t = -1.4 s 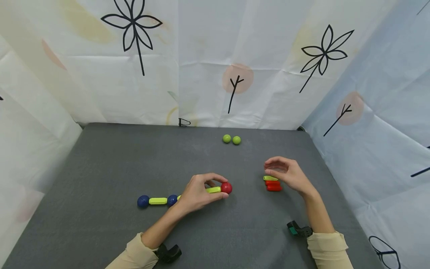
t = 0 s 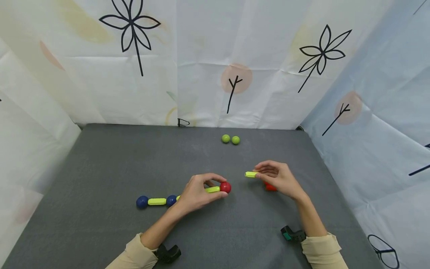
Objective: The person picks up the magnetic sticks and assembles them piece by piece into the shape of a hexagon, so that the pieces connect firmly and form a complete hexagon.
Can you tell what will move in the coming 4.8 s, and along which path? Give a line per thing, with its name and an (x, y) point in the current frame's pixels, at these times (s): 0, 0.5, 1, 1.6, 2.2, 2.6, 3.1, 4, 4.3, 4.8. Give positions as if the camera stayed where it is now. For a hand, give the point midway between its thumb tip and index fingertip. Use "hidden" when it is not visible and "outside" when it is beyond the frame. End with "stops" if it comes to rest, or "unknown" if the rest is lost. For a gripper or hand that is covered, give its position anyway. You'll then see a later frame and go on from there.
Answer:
yellow magnetic stick: (251, 175) (237, 184) (232, 185) (226, 186) (227, 188) (227, 188) (227, 189) (226, 187) stops
green magnetic ball: (226, 138) (226, 138) (226, 138) (226, 138) (226, 138) (225, 139) (224, 144) (233, 160) (240, 172) (237, 181)
right hand: (255, 174) (239, 184) (235, 185) (230, 182) (227, 144) (225, 137) (223, 142) (234, 160) (241, 172) (238, 181)

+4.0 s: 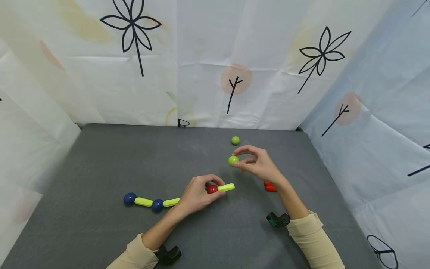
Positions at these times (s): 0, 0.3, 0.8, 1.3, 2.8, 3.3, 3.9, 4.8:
yellow magnetic stick: (226, 188) (226, 185) (224, 185) (220, 187) stops
green magnetic ball: (233, 161) (240, 172) (237, 181) (234, 184) stops
red magnetic stick: (267, 183) (267, 183) (267, 183) (267, 183) (270, 182) (271, 180) (254, 181) (246, 184)
right hand: (234, 161) (241, 172) (238, 182) (236, 184) (273, 179) (273, 179) (257, 181) (246, 183)

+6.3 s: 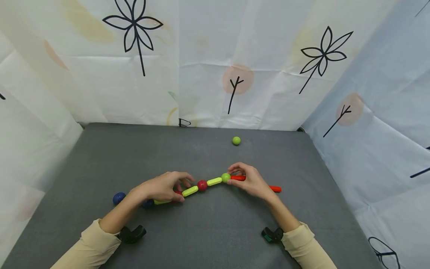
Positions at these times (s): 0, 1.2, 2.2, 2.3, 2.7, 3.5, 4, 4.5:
magnetic chain of blue and red balls and yellow sticks: (161, 202) (179, 208) (187, 220) (186, 222) (188, 206) (184, 185) stops
yellow magnetic stick: (214, 181) (220, 179) (221, 179) (220, 179) (220, 177) (216, 169) stops
left hand: (189, 193) (183, 199) (187, 223) (187, 231) (191, 231) (198, 211) (205, 206) (206, 201)

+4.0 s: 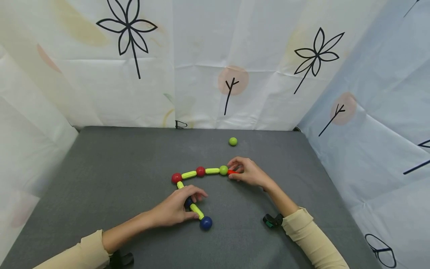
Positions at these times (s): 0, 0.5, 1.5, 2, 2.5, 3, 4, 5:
magnetic chain of blue and red balls and yellow sticks: (180, 185) (180, 185) (184, 191) (183, 191) (182, 190) (182, 189) (181, 188) (182, 195)
green magnetic ball: (233, 141) (233, 141) (233, 141) (233, 141) (234, 141) (238, 143) (244, 173) (243, 173)
left hand: (202, 207) (203, 202) (230, 171) (230, 172) (229, 172) (230, 173) (228, 172) (240, 174)
right hand: (227, 173) (228, 172) (237, 170) (239, 151) (232, 140) (236, 143) (242, 175) (245, 174)

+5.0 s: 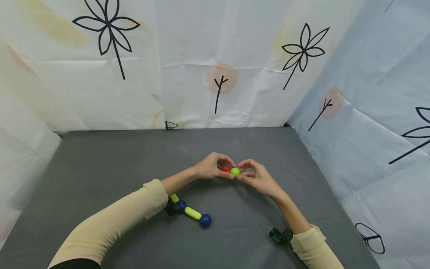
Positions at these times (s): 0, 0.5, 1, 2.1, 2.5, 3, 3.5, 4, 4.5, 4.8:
magnetic chain of blue and red balls and yellow sticks: (175, 198) (175, 198) (175, 199) (175, 199) (175, 200) (179, 207) (169, 193) (169, 194) (173, 198) (175, 198)
red magnetic stick: (225, 170) (225, 171) (225, 172) (226, 172) (221, 173) (221, 175) (221, 177) (220, 177) (215, 175) (212, 175)
green magnetic ball: (235, 172) (235, 174) (235, 174) (235, 175) (234, 181) (230, 185) (230, 184) (230, 184) (222, 184) (218, 185)
red magnetic stick: (262, 186) (262, 186) (264, 184) (242, 183) (242, 193) (236, 199) (236, 199) (234, 199) (223, 199) (216, 199)
left hand: (233, 173) (234, 175) (233, 175) (234, 176) (230, 175) (229, 189) (218, 206) (199, 218) (200, 219) (206, 216)
right hand: (237, 173) (250, 176) (262, 184) (243, 178) (236, 179) (229, 183) (228, 184) (226, 185) (217, 183) (213, 182)

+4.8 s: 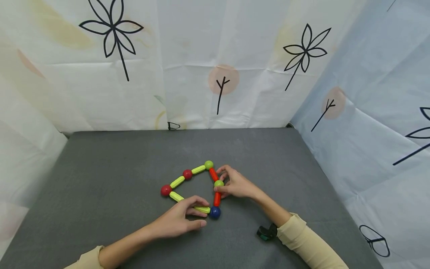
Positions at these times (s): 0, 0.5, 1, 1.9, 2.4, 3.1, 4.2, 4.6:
magnetic chain of blue and red balls and yellow sticks: (177, 197) (175, 196) (179, 197) (186, 194) (199, 205) (190, 201) (188, 203) (187, 197)
red magnetic stick: (218, 199) (217, 199) (218, 199) (221, 197) (225, 198) stops
left hand: (207, 215) (190, 192) (184, 177) (190, 165) (198, 178) (195, 187) (188, 178) (187, 173)
right hand: (214, 182) (215, 181) (210, 171) (210, 169) (211, 170) (214, 171) (217, 173) (219, 173)

